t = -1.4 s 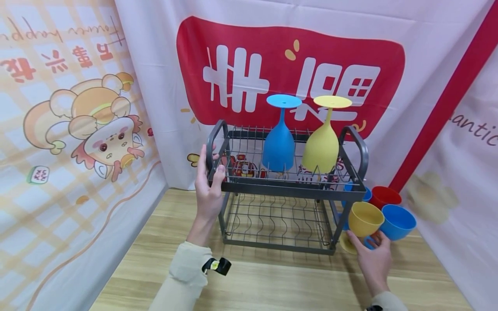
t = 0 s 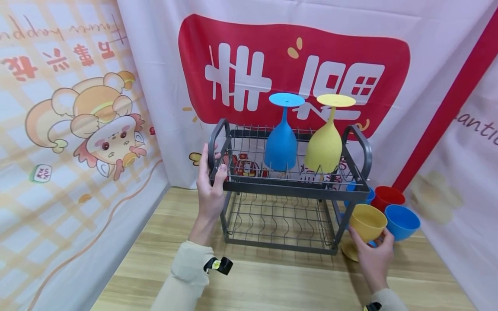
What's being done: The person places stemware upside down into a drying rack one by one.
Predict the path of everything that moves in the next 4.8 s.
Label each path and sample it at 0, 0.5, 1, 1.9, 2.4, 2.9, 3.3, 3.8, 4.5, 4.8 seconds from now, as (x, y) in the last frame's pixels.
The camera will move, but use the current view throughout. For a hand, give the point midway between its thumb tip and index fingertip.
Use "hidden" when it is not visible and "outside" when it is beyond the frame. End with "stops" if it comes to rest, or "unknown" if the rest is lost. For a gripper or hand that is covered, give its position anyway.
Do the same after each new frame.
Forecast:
golden yellow plastic goblet: (365, 229) (375, 237) (352, 237) (295, 235) (286, 239) (285, 235) (281, 239) (277, 229) (277, 240) (277, 240)
left hand: (212, 154) (212, 154) (212, 153) (212, 153) (212, 157) (240, 212) (267, 230) (252, 223) (268, 244) (273, 247)
right hand: (365, 224) (373, 230) (347, 233) (286, 235) (278, 240) (277, 237) (272, 239) (279, 243) (280, 241) (274, 244)

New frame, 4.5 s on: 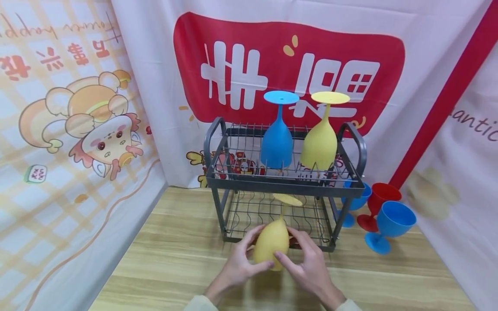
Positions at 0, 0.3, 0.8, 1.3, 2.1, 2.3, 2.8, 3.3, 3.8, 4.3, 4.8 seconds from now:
golden yellow plastic goblet: (275, 238) (274, 237) (277, 242) (281, 239) (321, 240) (339, 241) (375, 234) (401, 201) (407, 164) (342, 142) (286, 130)
left hand: (265, 242) (270, 244) (273, 248) (254, 232) (206, 157) (210, 153) stops
right hand: (277, 239) (271, 242) (270, 245) (274, 241) (314, 237) (331, 239) (371, 231) (394, 200) (395, 166) (332, 144) (277, 133)

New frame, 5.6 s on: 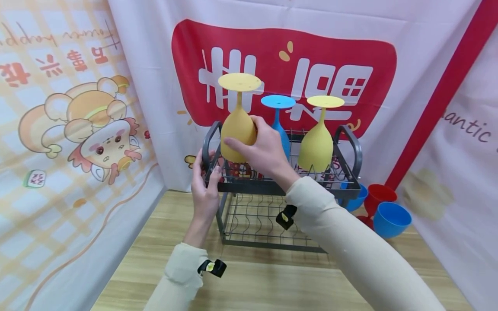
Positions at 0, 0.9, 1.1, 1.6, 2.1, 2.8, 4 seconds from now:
golden yellow plastic goblet: (239, 126) (235, 136) stops
right hand: (232, 130) (231, 142) (231, 144) (234, 140) (238, 136) (256, 154) (308, 226)

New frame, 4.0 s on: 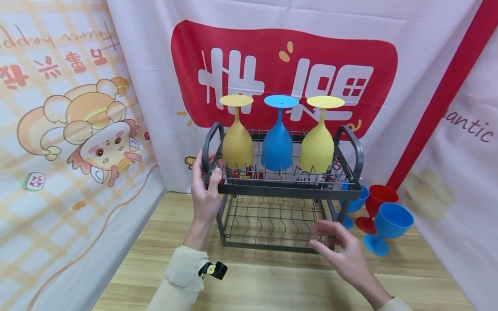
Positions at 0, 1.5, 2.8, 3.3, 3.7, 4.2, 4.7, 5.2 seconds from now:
blue plastic goblet: (390, 225) (390, 225) (395, 233) (388, 236) (360, 244) (318, 244) (293, 242) (285, 242)
right hand: (309, 227) (389, 233) (393, 229) (385, 232) (355, 241) (312, 242) (285, 241) (276, 242)

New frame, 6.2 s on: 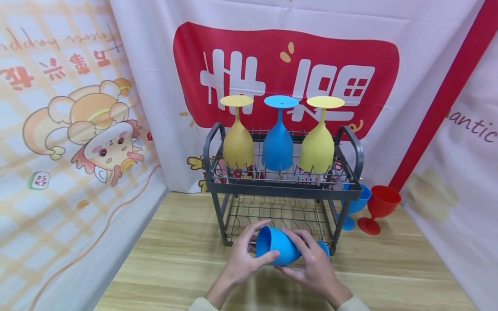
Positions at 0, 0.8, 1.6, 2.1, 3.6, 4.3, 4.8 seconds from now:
blue plastic goblet: (284, 247) (283, 237) (282, 244) (280, 250) (310, 221) (310, 213) (309, 208)
left hand: (270, 235) (261, 233) (279, 251) (280, 255) (225, 227) stops
right hand: (275, 248) (283, 246) (280, 245) (274, 251) (305, 217) (307, 209) (306, 206)

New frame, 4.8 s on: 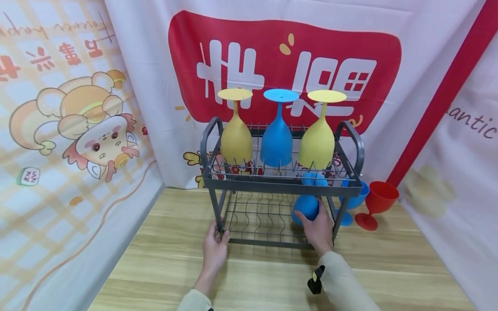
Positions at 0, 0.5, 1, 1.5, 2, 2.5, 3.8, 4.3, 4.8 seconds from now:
blue plastic goblet: (352, 200) (352, 200) (352, 200) (352, 200) (352, 200) (352, 200) (343, 197) (344, 199) (352, 216)
right hand: (305, 202) (306, 205) (307, 215) (336, 232) (348, 215) (353, 208) (346, 195) (346, 196) (353, 212)

